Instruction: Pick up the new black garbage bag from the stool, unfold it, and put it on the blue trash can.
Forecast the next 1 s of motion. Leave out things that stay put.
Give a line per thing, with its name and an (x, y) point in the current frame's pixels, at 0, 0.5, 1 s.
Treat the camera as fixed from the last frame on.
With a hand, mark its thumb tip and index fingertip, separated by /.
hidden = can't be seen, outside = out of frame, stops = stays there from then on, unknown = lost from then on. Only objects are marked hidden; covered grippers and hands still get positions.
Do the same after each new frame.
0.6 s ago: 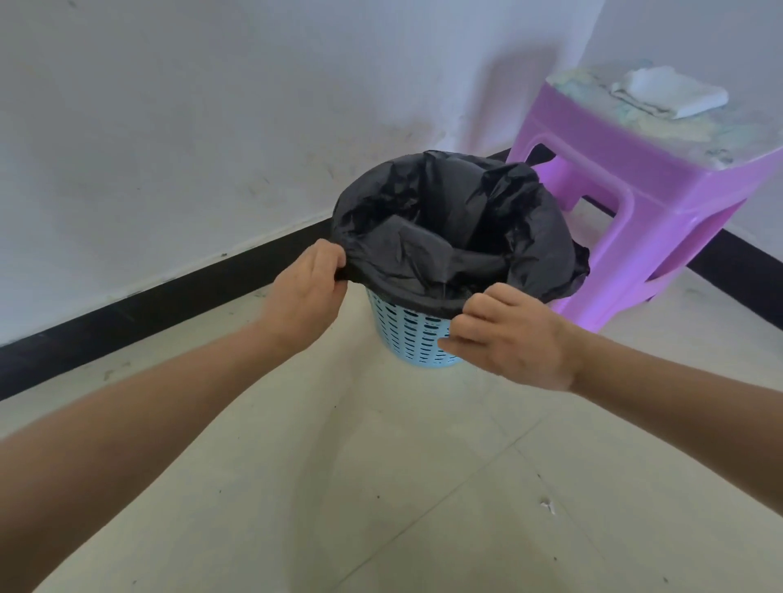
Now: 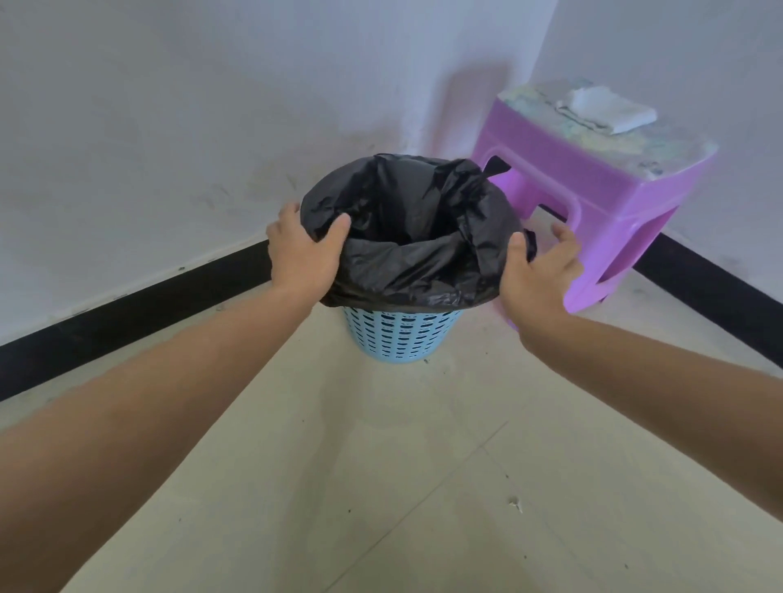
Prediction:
left hand: (342, 218)/(300, 203) (332, 251)/(307, 198) (319, 212)/(303, 203)
right hand: (518, 236)/(540, 230) (501, 270)/(512, 257) (431, 284)/(420, 270)

